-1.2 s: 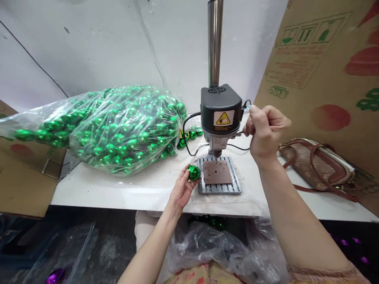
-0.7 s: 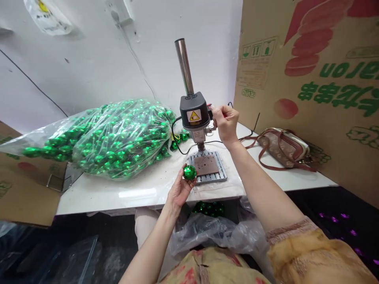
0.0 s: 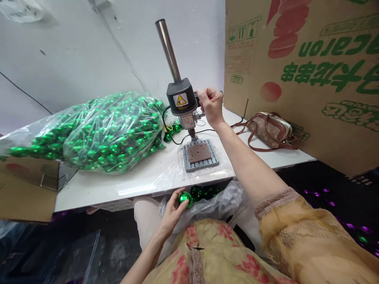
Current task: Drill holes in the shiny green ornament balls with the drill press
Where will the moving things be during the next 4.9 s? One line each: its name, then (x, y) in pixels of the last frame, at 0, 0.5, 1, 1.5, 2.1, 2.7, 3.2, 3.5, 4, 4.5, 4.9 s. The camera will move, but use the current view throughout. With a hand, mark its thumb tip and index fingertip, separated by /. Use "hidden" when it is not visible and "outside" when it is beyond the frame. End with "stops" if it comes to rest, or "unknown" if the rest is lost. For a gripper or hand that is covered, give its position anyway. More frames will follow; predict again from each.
shiny green ornament ball: (185, 199) (187, 152) (189, 147) (193, 148) (196, 149) (196, 149) (197, 149) (200, 171) hidden hidden hidden
metal drill press lever: (202, 113) (199, 109) (197, 106) (197, 106) (196, 108) (197, 114) (196, 109) (195, 107) stops
left hand: (186, 199)/(184, 188) (183, 145)/(185, 144) (191, 147)/(187, 144) (199, 151)/(192, 144) (202, 151)/(195, 144) (202, 152)/(195, 144) (202, 151)/(195, 144) (207, 176)/(198, 163) (169, 155)/(174, 152) unknown
right hand: (196, 85)/(205, 101) (194, 86)/(204, 103) (194, 86)/(203, 104) (194, 88)/(203, 104) (197, 97)/(207, 112) (201, 110)/(212, 123) (197, 98)/(206, 111) (194, 88)/(203, 99) stops

